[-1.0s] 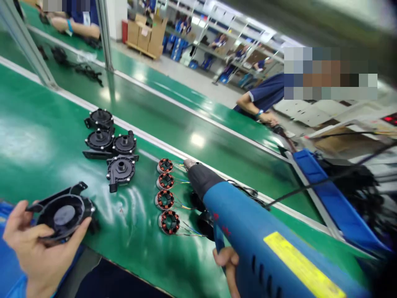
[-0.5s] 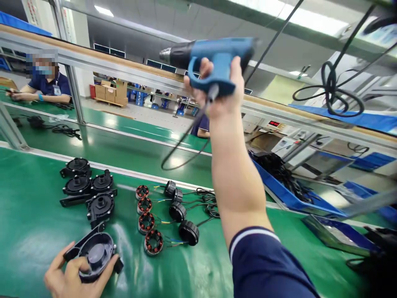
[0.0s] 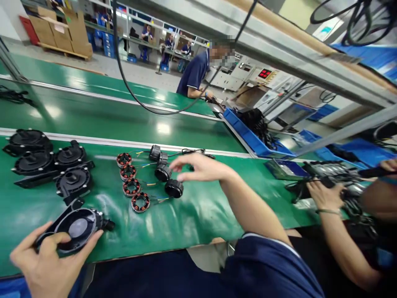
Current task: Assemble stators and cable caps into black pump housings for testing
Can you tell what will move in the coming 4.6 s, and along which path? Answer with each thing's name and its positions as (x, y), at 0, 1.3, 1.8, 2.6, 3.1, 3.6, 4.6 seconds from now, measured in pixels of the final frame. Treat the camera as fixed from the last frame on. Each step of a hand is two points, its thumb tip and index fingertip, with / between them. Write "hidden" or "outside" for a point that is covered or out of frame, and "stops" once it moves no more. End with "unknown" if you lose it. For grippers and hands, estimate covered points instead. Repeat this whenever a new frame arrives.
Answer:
black pump housing: (78, 228) (157, 217) (154, 216) (163, 206) (162, 218) (163, 232) (166, 239)
copper-wound stator: (141, 202) (168, 215) (157, 215) (160, 205) (161, 215) (162, 230) hidden
black ribbed cap with cable: (174, 189) (186, 252) (184, 242) (180, 228) (215, 211) (175, 204) (168, 228)
left hand: (95, 228)/(69, 238) (174, 230)/(145, 205) (172, 227)/(140, 198) (170, 210)/(149, 203) (170, 225)/(163, 227) (168, 242)/(162, 238) (186, 254)/(170, 192)
right hand: (175, 180)/(168, 169) (172, 234)/(171, 223) (162, 253)/(158, 207) (191, 292)/(169, 273) (194, 223)/(207, 182) (173, 221)/(163, 188) (170, 253)/(149, 211)

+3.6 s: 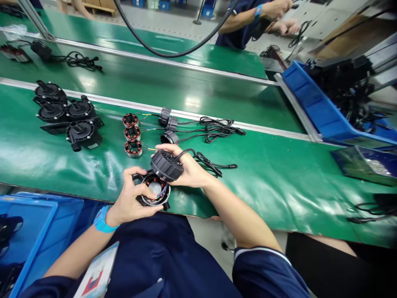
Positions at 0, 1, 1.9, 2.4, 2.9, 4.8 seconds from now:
black pump housing: (155, 192) (150, 196) (159, 194) (154, 193) (181, 182) hidden
black ribbed cap with cable: (167, 166) (152, 187) (151, 192) (149, 190) (181, 177) hidden
left hand: (158, 202)/(152, 196) (164, 214)/(154, 148) (158, 200)/(158, 179) (157, 211)/(145, 178) (182, 192)/(175, 168) (138, 156)/(133, 150)
right hand: (163, 183)/(158, 148) (152, 209)/(137, 168) (153, 205)/(150, 160) (171, 186)/(175, 160) (202, 183)/(193, 162) unknown

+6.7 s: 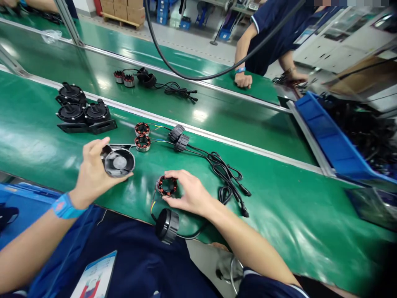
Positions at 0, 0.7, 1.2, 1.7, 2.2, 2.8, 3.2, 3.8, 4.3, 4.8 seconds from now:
black pump housing: (118, 161) (185, 181) (187, 180) (185, 183) (178, 172) (168, 171) (171, 172) (171, 172) (151, 149) (162, 182)
copper-wound stator: (167, 185) (200, 186) (199, 185) (195, 187) (182, 173) (168, 169) (169, 167) (169, 169) (150, 147) (164, 185)
black ribbed cap with cable: (167, 225) (174, 223) (162, 206) (162, 206) (162, 206) (162, 206) (162, 206) (162, 206) (162, 206) (217, 182)
pair of copper-wound stators: (124, 79) (124, 79) (124, 79) (124, 79) (124, 79) (124, 79) (157, 81) (142, 117) (144, 126) (144, 126)
pair of black caps with cables: (146, 78) (146, 78) (146, 78) (146, 78) (146, 78) (146, 78) (146, 78) (168, 105) (171, 112) (171, 112)
left hand: (131, 172)/(112, 141) (195, 203)/(186, 165) (197, 206)/(187, 157) (196, 196)/(181, 156) (186, 187)/(174, 152) (174, 185)/(171, 163) (176, 187)/(171, 162) (174, 185)/(172, 164) (162, 155)/(146, 144) (172, 192)/(162, 187)
right hand: (166, 197)/(166, 179) (186, 199)/(191, 172) (185, 199)/(192, 172) (189, 213)/(200, 179) (209, 195)/(212, 181) (171, 105)/(172, 100) (158, 95)/(162, 91) (140, 121)/(145, 127) (149, 226)/(125, 221) (190, 191)/(223, 166)

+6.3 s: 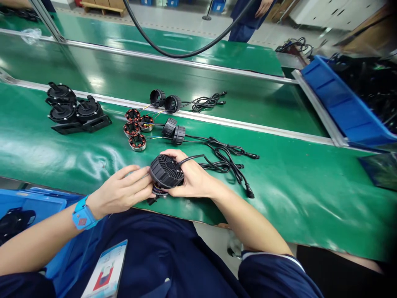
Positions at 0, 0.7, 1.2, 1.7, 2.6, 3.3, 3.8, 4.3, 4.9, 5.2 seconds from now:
black pump housing: (158, 190) (161, 192) (171, 189) (162, 183) (231, 193) hidden hidden (354, 162) (342, 162) (342, 162)
copper-wound stator: (138, 142) (138, 142) (138, 142) (138, 142) (138, 142) (138, 142) (138, 142) (138, 142) (140, 143) (143, 156)
black ribbed cap with cable: (166, 171) (168, 182) (173, 184) (163, 181) (248, 193) hidden hidden outside (382, 161) (382, 161)
black ribbed cap with cable: (179, 135) (179, 135) (179, 135) (179, 135) (179, 135) (179, 135) (179, 135) (179, 135) (180, 149) (185, 177)
left hand: (149, 191)/(154, 189) (147, 197)/(147, 162) (177, 191)/(171, 161) (172, 199)/(160, 179) (231, 207)/(246, 190) (214, 217)/(232, 202) (214, 216)/(229, 202) (212, 220)/(231, 204) (144, 150)/(144, 146) (140, 163)/(143, 167)
right hand: (163, 195)/(160, 156) (170, 205)/(160, 166) (165, 196)/(174, 150) (228, 186)/(234, 175) (252, 201)/(249, 172) unknown

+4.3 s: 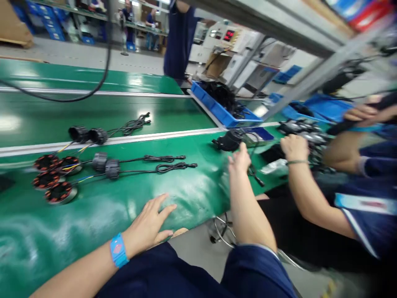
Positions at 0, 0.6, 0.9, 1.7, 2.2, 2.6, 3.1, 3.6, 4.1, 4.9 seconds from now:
black pump housing: outside outside outside outside (20, 219) (90, 218) (92, 216) (84, 222) (85, 219) (54, 216)
copper-wound stator: (60, 193) (63, 192) (71, 207) (64, 212) (85, 213) (86, 216) (87, 216) (89, 219) (88, 216) (56, 213)
black ribbed cap with cable: (112, 169) (115, 180) (122, 208) (115, 237) (119, 251) (108, 254) (106, 256) (106, 256) outside (61, 282)
left hand: (168, 233)/(175, 209) (71, 198)/(72, 193) (67, 218)/(74, 220) outside/(24, 181) (22, 243)/outside (89, 238)/(82, 194) (85, 237)/(85, 190) (110, 248)/(66, 222) (116, 258)/(61, 213) (84, 208)/(28, 218)
right hand: (240, 143)/(237, 145) (125, 185)/(126, 182) (132, 205)/(143, 218) (86, 207)/(75, 207) (91, 227)/(95, 218) (95, 235)/(84, 205) (101, 233)/(81, 204) (95, 239)/(84, 206) (94, 236)/(90, 203) outside

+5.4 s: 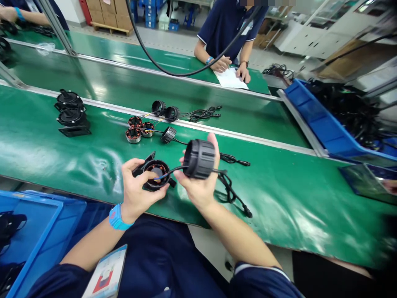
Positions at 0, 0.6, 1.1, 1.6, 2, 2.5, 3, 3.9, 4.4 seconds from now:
black pump housing: (156, 175) (158, 182) (154, 185) (158, 186) (169, 182) (161, 180) (187, 178) (323, 170) (321, 169)
black ribbed cap with cable: (200, 159) (163, 159) (163, 169) (159, 177) (165, 177) (156, 175) (189, 171) (348, 170) (347, 169)
left hand: (163, 180)/(154, 178) (159, 191)/(153, 187) (144, 184)/(151, 175) (164, 187)/(162, 139) (167, 185)/(177, 157) (162, 192)/(153, 171) (184, 188)/(187, 165) (190, 189)/(194, 172) (190, 190)/(194, 173)
right hand: (173, 173)/(205, 139) (166, 175)/(155, 146) (165, 190)/(151, 155) (163, 198)/(146, 166) (161, 197)/(160, 153) (182, 159)/(183, 158) (204, 180)/(204, 178) (351, 175)/(337, 181) (347, 176)/(353, 183)

